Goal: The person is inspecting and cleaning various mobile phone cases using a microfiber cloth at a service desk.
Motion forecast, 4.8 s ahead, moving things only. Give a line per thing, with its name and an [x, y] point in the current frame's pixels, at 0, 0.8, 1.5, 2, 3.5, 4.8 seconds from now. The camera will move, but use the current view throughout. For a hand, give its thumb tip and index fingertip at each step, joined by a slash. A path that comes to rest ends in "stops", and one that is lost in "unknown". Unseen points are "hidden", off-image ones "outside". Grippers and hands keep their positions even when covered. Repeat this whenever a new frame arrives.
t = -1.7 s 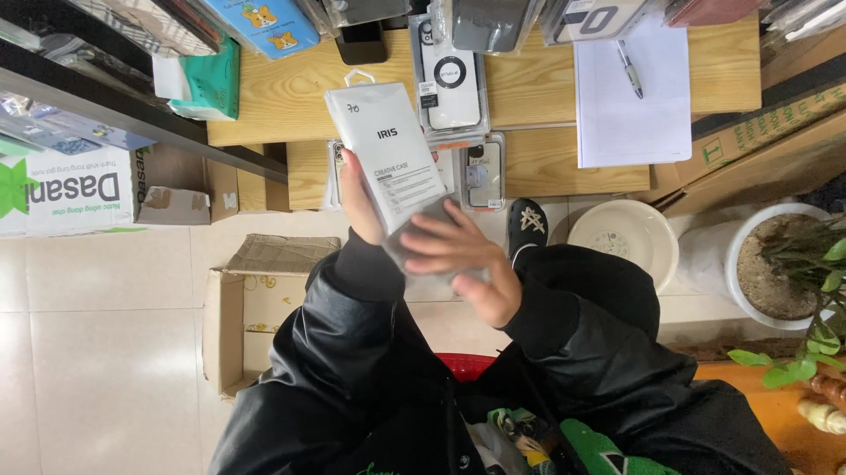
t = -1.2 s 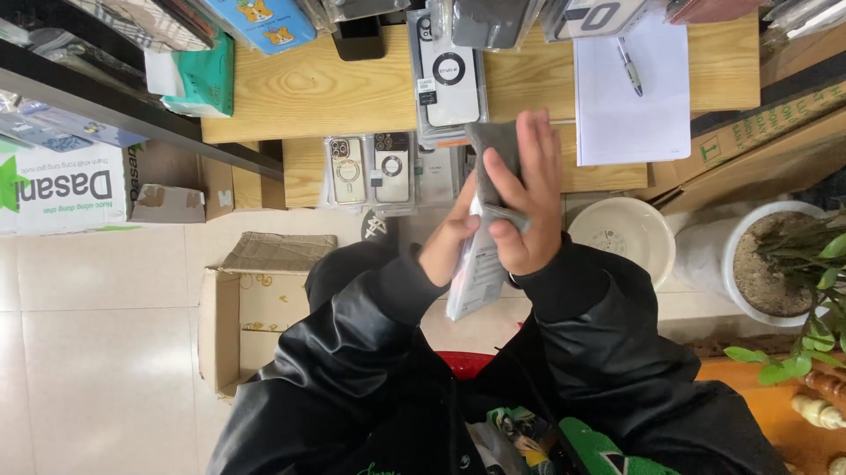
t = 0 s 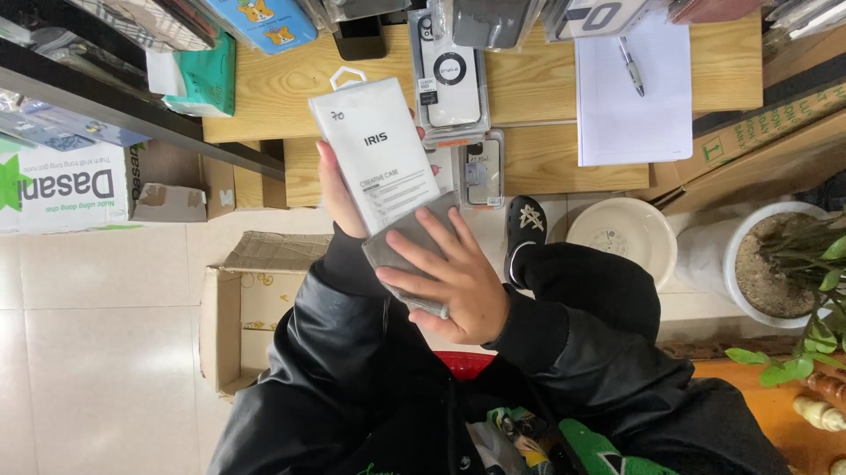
IRIS boxed phone case with black ring: [381, 172] [456, 211] [364, 164] [397, 183] [375, 171] [400, 177]
gray microfiber cloth: [416, 251] [507, 181] [468, 234] [439, 240] [486, 221] [424, 250]
left hand: [322, 142]/[379, 106] [403, 172]/[459, 146] [308, 145]/[347, 101] [342, 165]/[361, 128] [313, 151]/[352, 127] [332, 160]/[340, 164]
right hand: [411, 318]/[376, 277] [520, 219]/[489, 162] [494, 254]/[444, 226] [455, 314]/[415, 251] [505, 196]/[496, 222] [430, 307]/[400, 252]

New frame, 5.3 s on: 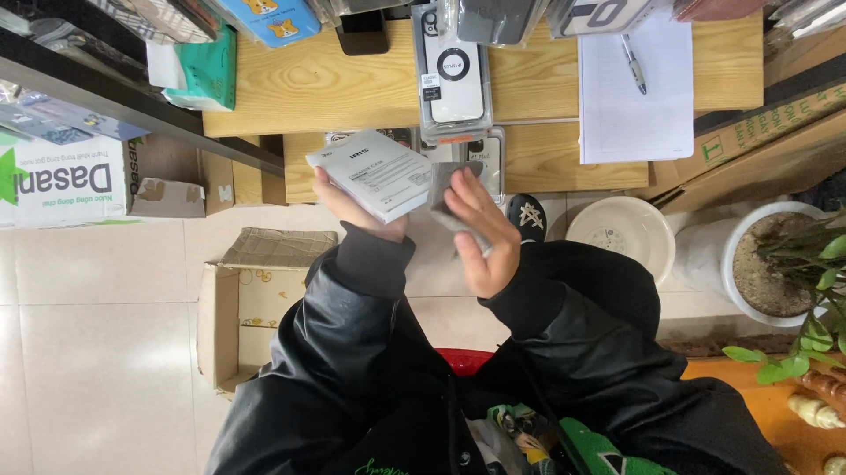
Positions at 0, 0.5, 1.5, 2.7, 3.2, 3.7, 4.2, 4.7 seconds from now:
IRIS boxed phone case with black ring: [374, 174] [400, 160] [487, 220] [500, 207] [392, 165] [433, 135] [418, 135] [483, 215]
gray microfiber cloth: [452, 205] [419, 230] [524, 170] [523, 177] [472, 198] [495, 214] [518, 175] [513, 175]
left hand: [314, 158]/[342, 146] [355, 147]/[376, 125] [486, 242]/[497, 162] [504, 275]/[489, 150] [355, 140]/[365, 124] [370, 141]/[385, 114] [378, 144]/[388, 116] [472, 204]/[495, 168]
right hand: [461, 231]/[444, 194] [435, 296]/[396, 247] [539, 182]/[533, 129] [544, 170]/[519, 146] [499, 214]/[465, 180] [499, 186]/[496, 170] [560, 148]/[556, 162] [486, 256]/[488, 167]

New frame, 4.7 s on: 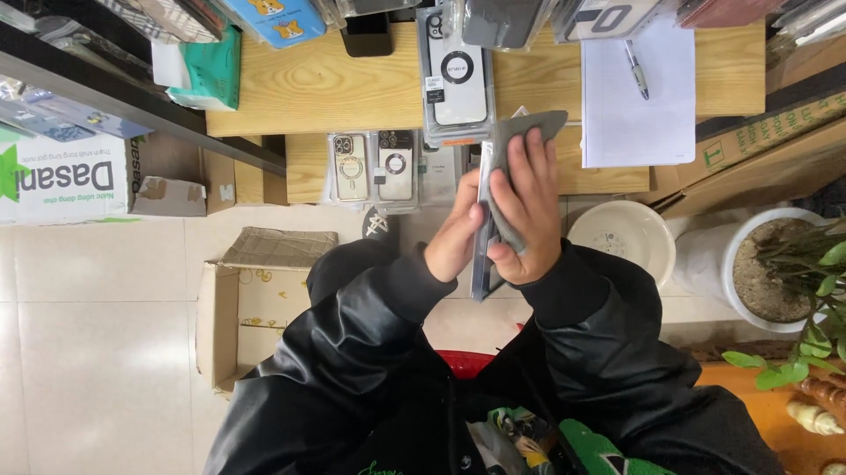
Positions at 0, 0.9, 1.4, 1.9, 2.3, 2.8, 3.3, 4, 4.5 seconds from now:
IRIS boxed phone case with black ring: [486, 218] [439, 161] [346, 133] [400, 157] [414, 126] [432, 133] [460, 116] [457, 53] [459, 72]
gray microfiber cloth: [518, 178] [434, 233] [431, 253] [471, 246] [477, 222] [481, 227] [485, 215] [530, 185] [499, 209]
left hand: [476, 207]/[499, 171] [401, 188]/[430, 142] [295, 138]/[351, 82] [356, 153]/[379, 119] [404, 140]/[395, 102] [434, 148]/[394, 103] [476, 190]/[449, 115] [468, 121]/[438, 79] [469, 137]/[442, 89]
right hand: [490, 259]/[493, 170] [409, 300]/[390, 244] [443, 229]/[431, 224] [462, 209]/[458, 201] [478, 193]/[482, 177] [477, 186]/[478, 179] [487, 159]/[483, 166] [537, 128]/[529, 139] [508, 167]/[511, 189]

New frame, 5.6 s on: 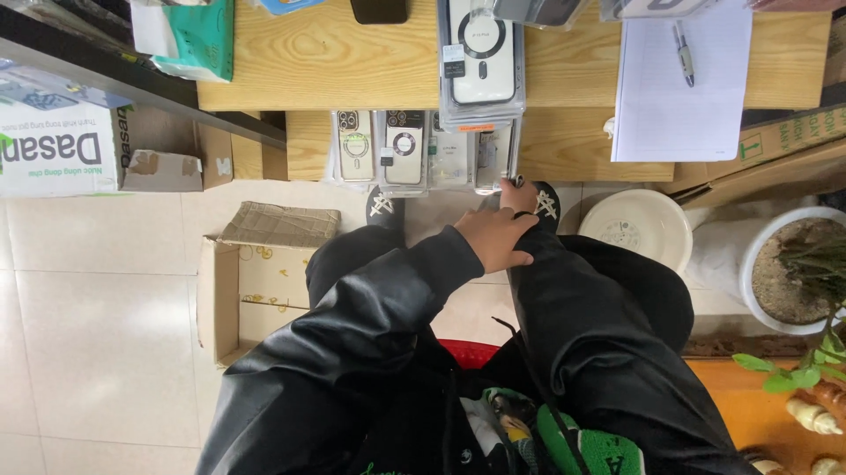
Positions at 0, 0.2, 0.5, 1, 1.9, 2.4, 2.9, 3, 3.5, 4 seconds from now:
gray microfiber cloth: [494, 201] [493, 208] [490, 221] [524, 259] [582, 133] [501, 179] [448, 220] [450, 224] [543, 155] [533, 182]
packaged clear phone case with orange label: [498, 156] [512, 167] [499, 174] [476, 309] hidden hidden [458, 197] [440, 179] [448, 198] hidden
left hand: [532, 258]/[535, 217] [529, 253]/[531, 212] [487, 202]/[468, 177] [399, 128]/[466, 101] [466, 160]/[526, 158] [448, 169]/[511, 151] [386, 124]/[482, 101] [374, 120]/[457, 85] [417, 138]/[443, 80] [493, 189]/[527, 141]
right hand: [503, 181]/[508, 190] [513, 179]/[512, 190] [503, 177]/[516, 181] [497, 193]/[498, 194] [557, 234]/[543, 144] [448, 250]/[475, 165] [419, 281]/[406, 225] [416, 286]/[397, 235] [618, 160]/[584, 124] [506, 245]/[510, 159]

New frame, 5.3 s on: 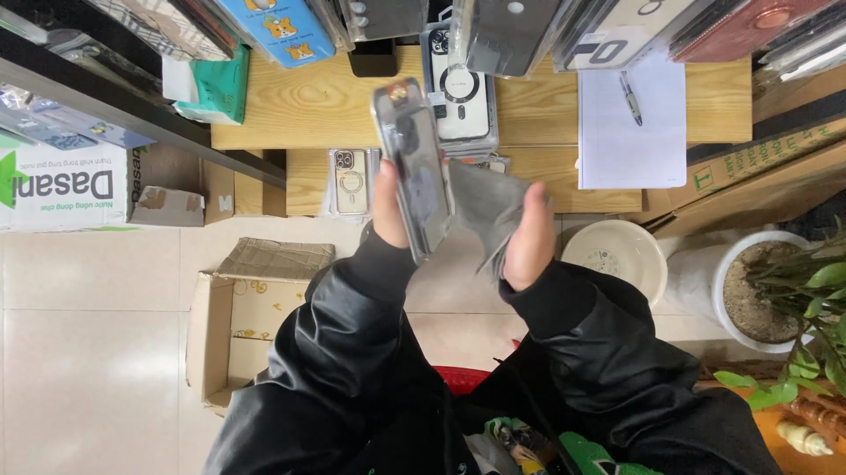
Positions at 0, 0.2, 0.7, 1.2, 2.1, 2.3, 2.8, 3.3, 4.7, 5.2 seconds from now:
gray microfiber cloth: [489, 208] [533, 187] [504, 197] [456, 223] [504, 217] [537, 178] [495, 188] [467, 203] [447, 228] [435, 261]
packaged clear phone case with orange label: [412, 169] [455, 190] [471, 204] [437, 181] [429, 183] [456, 200] [463, 210] [439, 191] [369, 183] [387, 188]
left hand: [393, 163]/[425, 131] [443, 178]/[460, 137] [485, 197]/[464, 147] [428, 159]/[424, 123] [416, 147]/[412, 129] [464, 170]/[445, 144] [473, 193]/[452, 152] [437, 179]/[421, 133] [318, 160]/[375, 123] [340, 166]/[381, 149]
right hand: [531, 167]/[540, 175] [584, 206]/[530, 145] [519, 240]/[493, 175] [460, 265]/[438, 217] [560, 149]/[539, 168] [600, 148]/[594, 161] [485, 205]/[488, 154] [465, 229]/[453, 183] [458, 258]/[435, 246] [435, 295]/[406, 273]

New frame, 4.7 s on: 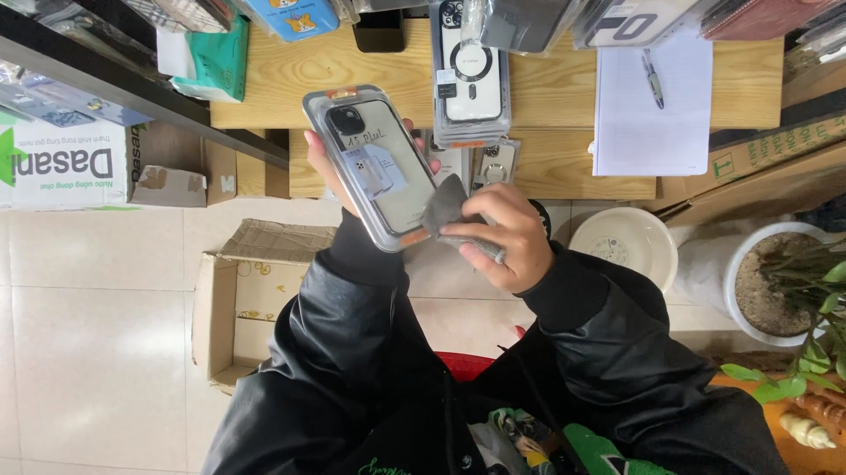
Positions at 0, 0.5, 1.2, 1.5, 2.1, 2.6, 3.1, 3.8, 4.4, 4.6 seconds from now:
gray microfiber cloth: [456, 215] [443, 250] [481, 224] [482, 179] [453, 214] [515, 203] [493, 220] [519, 210] [555, 197] [560, 193]
packaged clear phone case with orange label: [374, 166] [393, 171] [385, 174] [397, 175] [397, 179] [382, 156] [371, 149] [438, 168] [480, 200] [485, 205]
left hand: [321, 142]/[382, 102] [344, 148]/[387, 130] [323, 140]/[400, 122] [345, 137]/[388, 132] [333, 157]/[406, 126] [317, 136]/[383, 95] [312, 170]/[351, 90] [402, 161]/[459, 117] [462, 196]/[485, 151] [476, 193]/[495, 149]
right hand: [466, 247]/[443, 234] [442, 285]/[412, 261] [498, 203]/[475, 211] [506, 242]/[468, 201] [472, 279]/[436, 266] [563, 156]/[552, 172] [532, 186]/[544, 204] [552, 168]/[497, 168] [613, 163]/[546, 142] [624, 161]/[551, 137]

